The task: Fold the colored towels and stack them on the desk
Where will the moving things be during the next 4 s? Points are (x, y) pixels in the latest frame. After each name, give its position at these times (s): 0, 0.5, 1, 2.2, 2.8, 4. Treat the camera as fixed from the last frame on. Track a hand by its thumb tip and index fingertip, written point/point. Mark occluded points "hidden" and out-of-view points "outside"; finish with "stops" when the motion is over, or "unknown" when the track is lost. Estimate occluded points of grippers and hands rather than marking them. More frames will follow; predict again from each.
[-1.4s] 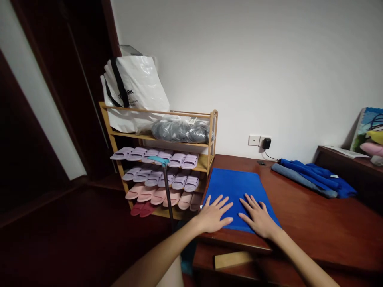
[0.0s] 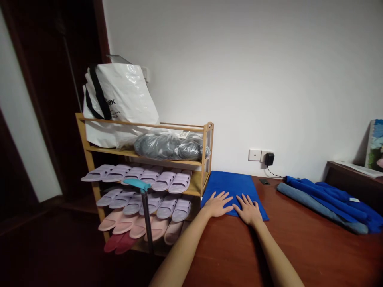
gray-blue towel: (317, 207) (317, 207) (319, 208) outside outside (284, 281)
right hand: (234, 205)/(237, 196) (263, 210)/(263, 202) (321, 219)/(322, 219) outside/(292, 273) outside outside/(355, 276)

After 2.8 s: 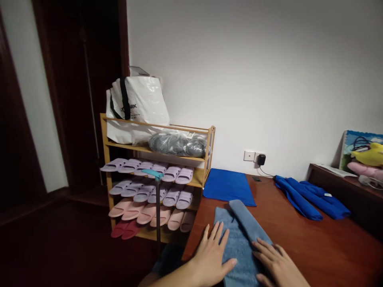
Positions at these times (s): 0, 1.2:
gray-blue towel: (242, 242) (260, 238)
left hand: (239, 263)/(230, 231) (226, 269)/(226, 237)
right hand: (254, 276)/(248, 253) (310, 253)/(313, 241)

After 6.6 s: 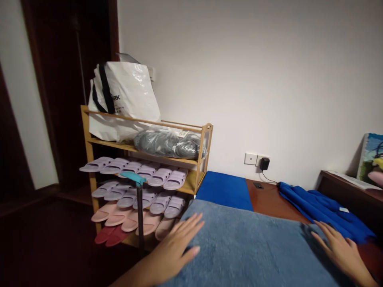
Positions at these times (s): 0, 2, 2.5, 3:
gray-blue towel: (254, 249) outside outside outside
left hand: (197, 247)/(205, 223) outside/(192, 282) outside (274, 265)/(279, 251)

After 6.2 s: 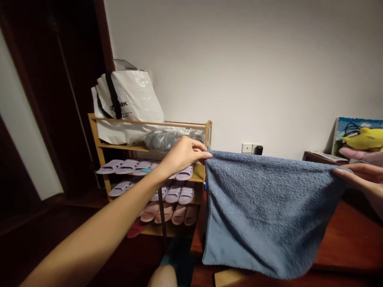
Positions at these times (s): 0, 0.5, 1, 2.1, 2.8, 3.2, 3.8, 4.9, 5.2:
gray-blue towel: (267, 211) (281, 218) (265, 227) (230, 201) (238, 228) (241, 239) (244, 241) (261, 218) (248, 206)
left hand: (213, 156)/(209, 158) (203, 157)/(199, 162) (207, 170)/(202, 177) (217, 188)/(213, 180) (221, 207)/(217, 196) (225, 245)/(220, 223) (211, 215)/(211, 209) (202, 159)/(194, 168) (210, 144)/(207, 152)

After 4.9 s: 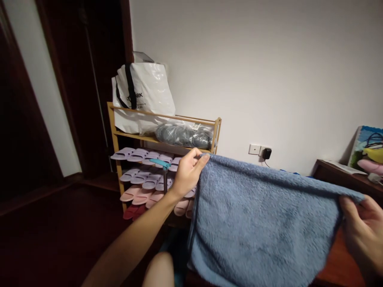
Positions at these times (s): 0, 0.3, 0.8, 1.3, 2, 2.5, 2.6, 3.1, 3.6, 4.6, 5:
gray-blue towel: (266, 223) (252, 208) (238, 205) (235, 208) (238, 212) (238, 213) (239, 211) (237, 205) (236, 180) stops
bright blue towel with white tag: (304, 192) (304, 192) (304, 192) (304, 192) (304, 192) (304, 192) (304, 192) (304, 192) (304, 192) (304, 192) (303, 205)
left hand: (211, 155)/(202, 163) (219, 142)/(215, 148) (219, 159)/(217, 158) (230, 185)/(229, 178) (219, 224)/(224, 208) unknown
right hand: (341, 196)/(337, 192) (300, 170)/(301, 173) (266, 174)/(267, 178) (248, 190)/(250, 184) (262, 235)/(264, 219) (256, 248)/(256, 228) (257, 244)/(256, 224) (259, 244)/(263, 224) (251, 202)/(251, 193) unknown

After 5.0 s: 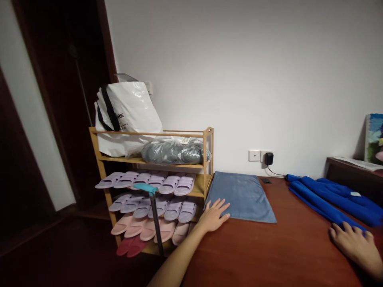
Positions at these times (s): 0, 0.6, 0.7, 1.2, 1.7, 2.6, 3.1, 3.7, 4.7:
bright blue towel with white tag: (326, 222) (334, 278) (332, 272) outside outside outside outside outside outside
left hand: (229, 216)/(231, 205) (231, 223)/(233, 208) (238, 236)/(242, 219) outside/(281, 280) outside/(246, 277) outside/(256, 273) outside/(234, 277) outside/(234, 281) (194, 286)/(203, 281)

